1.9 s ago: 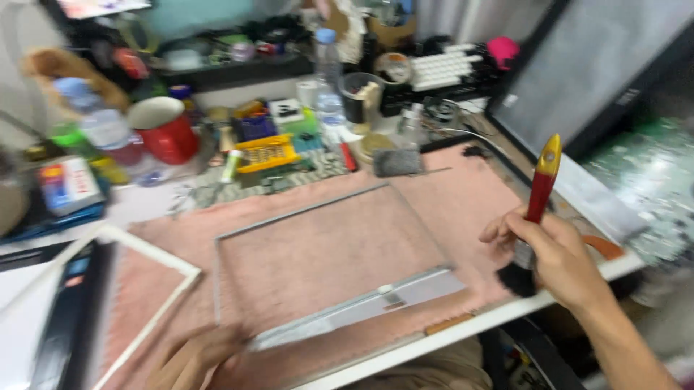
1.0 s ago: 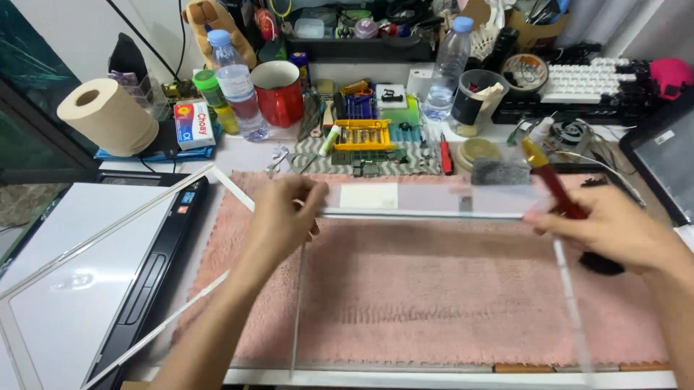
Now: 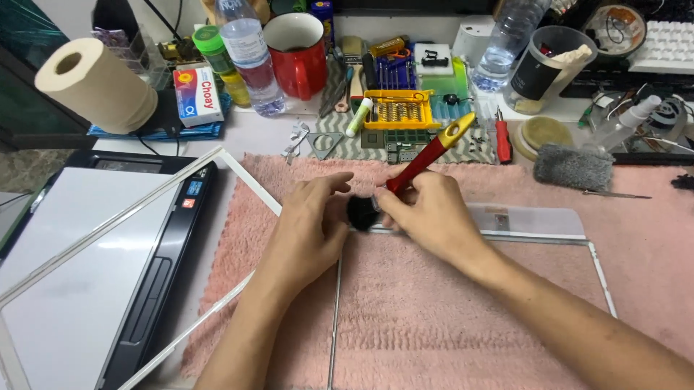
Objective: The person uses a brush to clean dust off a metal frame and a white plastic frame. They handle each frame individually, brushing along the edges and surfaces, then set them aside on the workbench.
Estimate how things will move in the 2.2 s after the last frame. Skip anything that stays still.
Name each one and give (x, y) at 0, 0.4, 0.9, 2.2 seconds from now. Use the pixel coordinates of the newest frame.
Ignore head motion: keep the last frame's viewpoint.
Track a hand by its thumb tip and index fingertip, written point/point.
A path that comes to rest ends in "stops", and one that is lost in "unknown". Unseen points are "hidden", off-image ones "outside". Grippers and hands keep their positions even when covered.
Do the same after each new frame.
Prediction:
red and yellow handled brush: (410, 175) (478, 176) (655, 192) (654, 244)
thin metal frame: (468, 303) (470, 299) (458, 300) (467, 283)
left hand: (336, 229)/(350, 183) (360, 235)/(368, 213) (361, 233)/(368, 221) (367, 223)/(371, 221)
right hand: (378, 196)/(383, 185) (443, 193)/(449, 202) (600, 208)/(595, 208) (593, 273)/(595, 245)

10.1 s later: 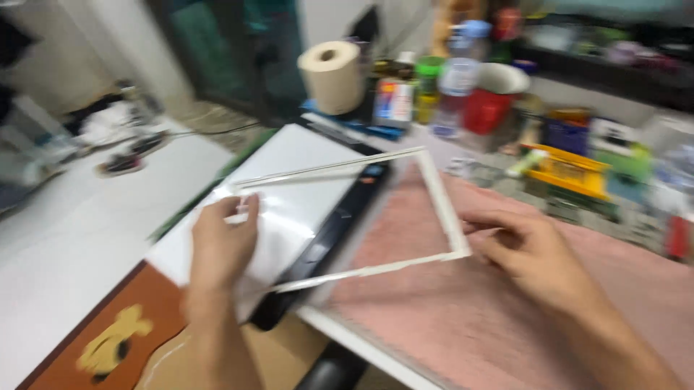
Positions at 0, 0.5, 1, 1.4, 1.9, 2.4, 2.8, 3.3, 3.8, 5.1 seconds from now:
red and yellow handled brush: outside outside outside outside outside (645, 210) (584, 219) (589, 246) (582, 241) (540, 226)
white plastic frame: (347, 222) (344, 241) (510, 300) (562, 340) (575, 361) (588, 356) stops
left hand: (253, 197)/(247, 202) (250, 189)/(226, 195) (419, 224)/(413, 197) (456, 274)/(457, 238) (454, 279)/(465, 251) (480, 268)/(482, 234) (468, 275)/(488, 219) (462, 273)/(479, 219) (466, 274)/(477, 213) (463, 275)/(467, 203)
right hand: (472, 241)/(457, 218) (460, 254)/(453, 226) outside outside outside (587, 226)/(577, 221) (509, 221)/(498, 220) (502, 237)/(506, 222) (496, 239)/(487, 230) (476, 239)/(475, 235)

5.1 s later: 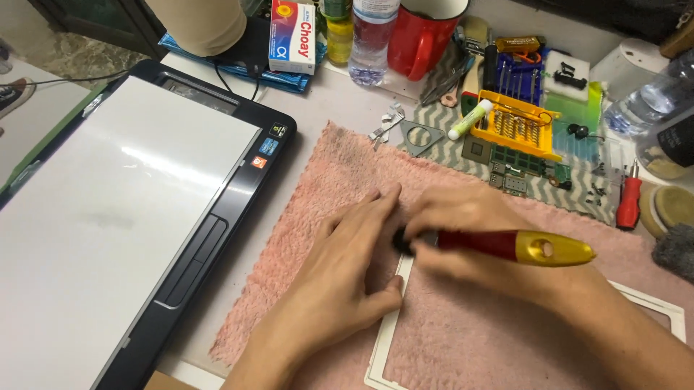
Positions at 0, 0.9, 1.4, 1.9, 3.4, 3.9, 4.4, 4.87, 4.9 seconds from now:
red and yellow handled brush: (490, 245) (499, 278) (562, 250) (523, 257) (489, 309) (473, 363) outside (561, 254) (567, 251)
left hand: (395, 290)/(397, 194) (390, 292)/(393, 184) (395, 272)/(390, 180) (385, 270)/(402, 187) (405, 246)/(419, 202) (403, 243)/(417, 206) (399, 240)/(416, 205) (394, 236)/(410, 197) (394, 236)/(409, 195)
right hand: (409, 243)/(408, 236) (414, 257)/(399, 251) (461, 230)/(456, 207) (443, 252)/(433, 233) (424, 320)/(416, 318) (403, 341)/(397, 347) (425, 368)/(404, 352) (463, 246)/(453, 222) (469, 240)/(463, 215)

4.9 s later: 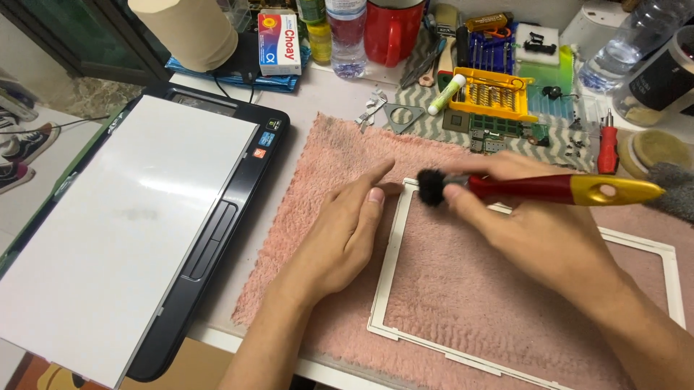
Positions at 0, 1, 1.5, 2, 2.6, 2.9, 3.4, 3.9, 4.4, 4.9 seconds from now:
red and yellow handled brush: (537, 190) (511, 190) (483, 173) (479, 175) (584, 159) (584, 181) (459, 179) (602, 219) outside (616, 218)
left hand: (379, 193)/(394, 163) (377, 206)/(383, 163) (395, 228)/(391, 167) (381, 232)/(397, 173) (382, 234)/(405, 203) (418, 222)/(425, 194) (420, 188)/(423, 187) (420, 190)/(424, 185) (545, 226)/(546, 210) (531, 220)/(535, 212)
right hand: (449, 193)/(445, 174) (427, 208)/(419, 213) (446, 172)/(440, 173) (449, 185)/(441, 184) (557, 180)/(540, 173) (544, 195)/(530, 176) (456, 198)/(450, 198) (597, 239)/(608, 238) (630, 220)/(618, 207) (583, 230)/(589, 240)

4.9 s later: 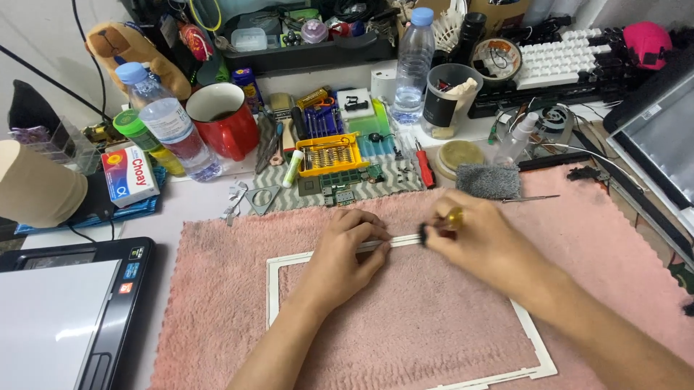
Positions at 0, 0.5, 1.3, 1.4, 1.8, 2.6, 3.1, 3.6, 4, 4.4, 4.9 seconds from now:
red and yellow handled brush: (442, 224) (549, 211) (491, 208) (500, 209) (511, 215) (544, 254) (559, 275) (564, 272) (569, 276) stops
left hand: (387, 250)/(388, 242) (388, 252)/(404, 241) (397, 264)/(407, 242) (398, 265)/(408, 242) (400, 265)/(408, 245) stops
right hand: (426, 242)/(434, 248) (487, 221)/(487, 210) (468, 221)/(498, 249) (471, 215)/(488, 243) (483, 233)/(507, 267) (510, 269)/(536, 292) (518, 291)/(545, 305) (520, 287)/(536, 307) (526, 290)/(524, 311) (520, 288)/(521, 298) (521, 290)/(517, 301)

